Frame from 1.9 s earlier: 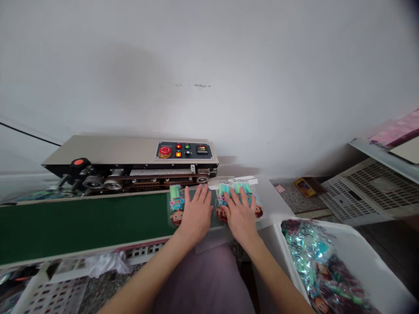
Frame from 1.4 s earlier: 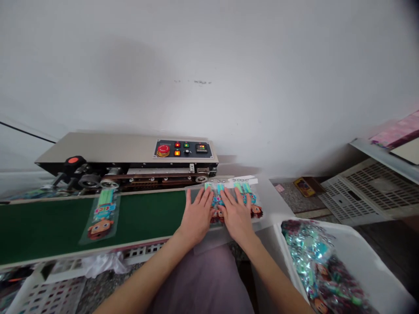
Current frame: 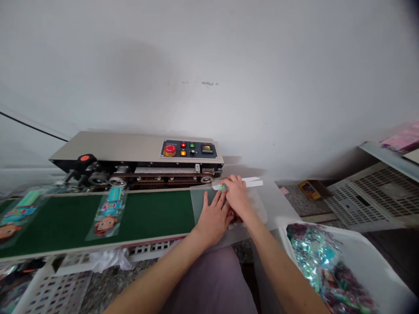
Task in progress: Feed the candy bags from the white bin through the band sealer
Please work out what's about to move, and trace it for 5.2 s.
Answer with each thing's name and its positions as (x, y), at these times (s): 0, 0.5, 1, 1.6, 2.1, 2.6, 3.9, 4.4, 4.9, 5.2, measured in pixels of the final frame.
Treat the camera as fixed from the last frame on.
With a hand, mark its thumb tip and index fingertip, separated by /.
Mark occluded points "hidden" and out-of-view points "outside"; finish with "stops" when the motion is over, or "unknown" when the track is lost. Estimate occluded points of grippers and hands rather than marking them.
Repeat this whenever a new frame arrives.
candy bag with cartoon figure: (225, 202) (214, 203) (159, 209) (159, 209) hidden hidden hidden hidden hidden hidden
candy bag with cartoon figure: (235, 203) (232, 203) (218, 203) (185, 207) (131, 220) hidden hidden hidden hidden hidden
bunch of green candy bags: hidden hidden hidden hidden (333, 285) (333, 285) (326, 288) (335, 299) outside outside
left hand: (234, 213)/(232, 199) (221, 212)/(222, 197) (200, 236)/(205, 218) (201, 280)/(211, 263) (212, 295)/(220, 280) outside outside outside (331, 311)/(324, 272) outside/(347, 257)
right hand: (227, 185)/(220, 184) (234, 205)/(232, 193) (219, 204)/(218, 192) (184, 211)/(185, 196) (325, 280)/(312, 271) (307, 278)/(312, 260) (300, 278)/(298, 259) (314, 279)/(311, 262) (362, 308)/(350, 284) (345, 304)/(326, 264)

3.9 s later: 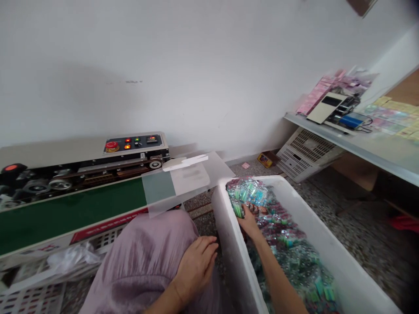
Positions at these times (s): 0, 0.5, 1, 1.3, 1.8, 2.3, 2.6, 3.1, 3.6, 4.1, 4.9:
bunch of green candy bags: (241, 212) (243, 214) (254, 216) (232, 203) (175, 166) (174, 161) (171, 162) (170, 162) (172, 169) (180, 173) (185, 172)
left hand: (212, 254)/(220, 249) (210, 258)/(219, 254) (234, 219)/(233, 200) (238, 206)/(235, 183) (182, 164)/(182, 156) (177, 166)/(177, 155) (181, 175)/(179, 159) (178, 172)/(180, 160) (176, 179)/(176, 172) (183, 177)/(181, 176) (177, 185)/(179, 174)
right hand: (234, 216)/(236, 205) (240, 211)/(243, 204) (255, 213)/(255, 204) (232, 209)/(232, 194) (179, 168)/(183, 162) (188, 151)/(191, 154) (190, 155)/(187, 152) (178, 167)/(182, 155) (177, 176)/(183, 165) (188, 173)/(193, 169) (188, 182)/(188, 172)

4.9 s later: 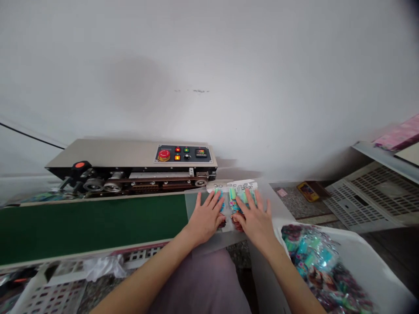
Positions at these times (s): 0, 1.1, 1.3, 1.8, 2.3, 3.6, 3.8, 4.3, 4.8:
candy bag with cartoon figure: (219, 209) (115, 211) (115, 211) (115, 211) hidden hidden hidden hidden hidden
candy bag with cartoon figure: hidden (203, 208) (179, 205) (110, 215) (110, 215) hidden hidden hidden hidden
candy bag with cartoon figure: hidden (221, 208) (221, 209) (222, 210) (219, 209) (85, 218) (85, 218) hidden hidden
candy bag with cartoon figure: hidden hidden hidden (241, 212) (240, 210) (199, 206) (174, 207) (103, 217) (103, 217)
candy bag with cartoon figure: hidden hidden hidden hidden hidden (222, 206) (222, 206) (214, 208) (179, 206)
candy bag with cartoon figure: hidden hidden hidden hidden hidden hidden (240, 210) (233, 211) (214, 209)
left hand: (225, 216)/(227, 200) (207, 214)/(206, 200) (210, 211)/(209, 198) (224, 221)/(223, 204) (230, 220)/(229, 204) (202, 214)/(204, 199) (197, 208)/(197, 196) (221, 218)/(222, 202) (197, 210)/(200, 200)
right hand: (236, 213)/(236, 199) (223, 208)/(222, 197) (228, 206)/(225, 196) (225, 191)/(216, 189) (248, 208)/(243, 198) (227, 205)/(223, 194) (245, 209)/(244, 198) (239, 211)/(234, 200) (216, 206)/(211, 194)

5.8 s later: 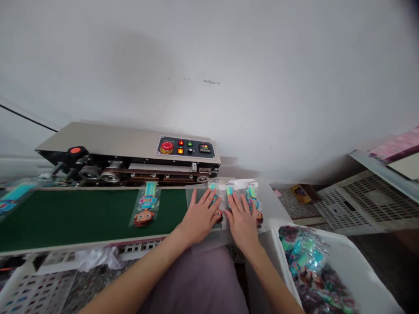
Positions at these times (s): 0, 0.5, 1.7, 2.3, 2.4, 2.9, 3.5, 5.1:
candy bag with cartoon figure: (215, 202) (161, 205) hidden hidden hidden hidden hidden hidden
candy bag with cartoon figure: (231, 202) (224, 205) (199, 200) (106, 208) (106, 208) hidden hidden hidden
candy bag with cartoon figure: hidden hidden (227, 200) (222, 203) (215, 202) (184, 200) (91, 211) hidden
candy bag with cartoon figure: (255, 205) (254, 203) (241, 201) (233, 202) (229, 206) (219, 204) (200, 204) hidden
left hand: (221, 213)/(222, 199) (224, 211)/(223, 197) (202, 210)/(202, 197) (227, 213)/(229, 200) (220, 213)/(223, 201) (191, 216)/(196, 201) (182, 282)/(194, 265) (289, 251)/(289, 231)
right hand: (228, 208)/(228, 195) (234, 207)/(229, 196) (221, 207)/(226, 194) (240, 201)/(235, 194) (239, 201)/(236, 195) (221, 202)/(218, 191) (203, 203)/(196, 194) (300, 256)/(298, 255)

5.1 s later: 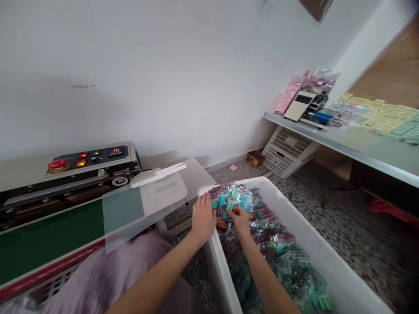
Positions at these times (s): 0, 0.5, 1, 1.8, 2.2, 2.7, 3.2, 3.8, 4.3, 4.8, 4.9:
bunch of green and red candy bags: (226, 209) (226, 207) (226, 208) (235, 203) (207, 197) (143, 190) (142, 191) (169, 187) (156, 191) stops
left hand: (211, 209)/(210, 194) (214, 202)/(213, 194) (214, 211)/(219, 203) (228, 193)/(227, 183) (205, 206)/(199, 176) (143, 198)/(134, 170) (142, 196)/(139, 180) (159, 186)/(157, 180) (140, 194)/(139, 182) (124, 203)/(134, 191) (122, 204)/(132, 192)
right hand: (227, 208)/(229, 209) (226, 204)/(231, 198) unknown

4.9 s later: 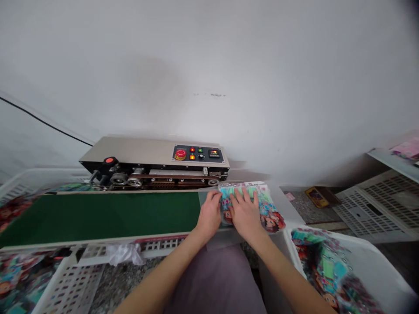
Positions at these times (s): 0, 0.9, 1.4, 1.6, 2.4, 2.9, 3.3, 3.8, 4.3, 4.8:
bunch of green and red candy bags: (250, 208) (255, 207) (254, 207) (253, 206) (260, 208) (255, 207) stops
candy bag with cartoon figure: hidden (221, 205) (223, 205) (221, 205) (160, 207) (160, 207) (160, 207) hidden hidden hidden
candy bag with cartoon figure: hidden hidden hidden hidden (224, 205) (220, 204) (184, 206) (184, 206) (184, 206) hidden
candy bag with red-haired figure: hidden hidden hidden hidden hidden (231, 206) (227, 204) (195, 205) (132, 207) (132, 207)
candy bag with red-haired figure: hidden hidden hidden hidden hidden hidden hidden (226, 205) (222, 206) (182, 205)
left hand: (217, 205)/(225, 196) (228, 211)/(227, 199) (220, 211)/(223, 197) (228, 213)/(231, 199) (227, 213)/(226, 200) (229, 212)/(228, 198) (226, 208)/(224, 195) (217, 206)/(216, 196) (226, 214)/(227, 199) (211, 204)/(213, 193)
right hand: (232, 204)/(229, 195) (230, 189)/(222, 187) (242, 209)/(237, 199) (236, 208)/(233, 195) (228, 192)/(221, 187) (240, 204)/(237, 197) (238, 205)/(234, 195) (228, 206)/(229, 195) (233, 206)/(230, 196) (236, 205)/(235, 195)

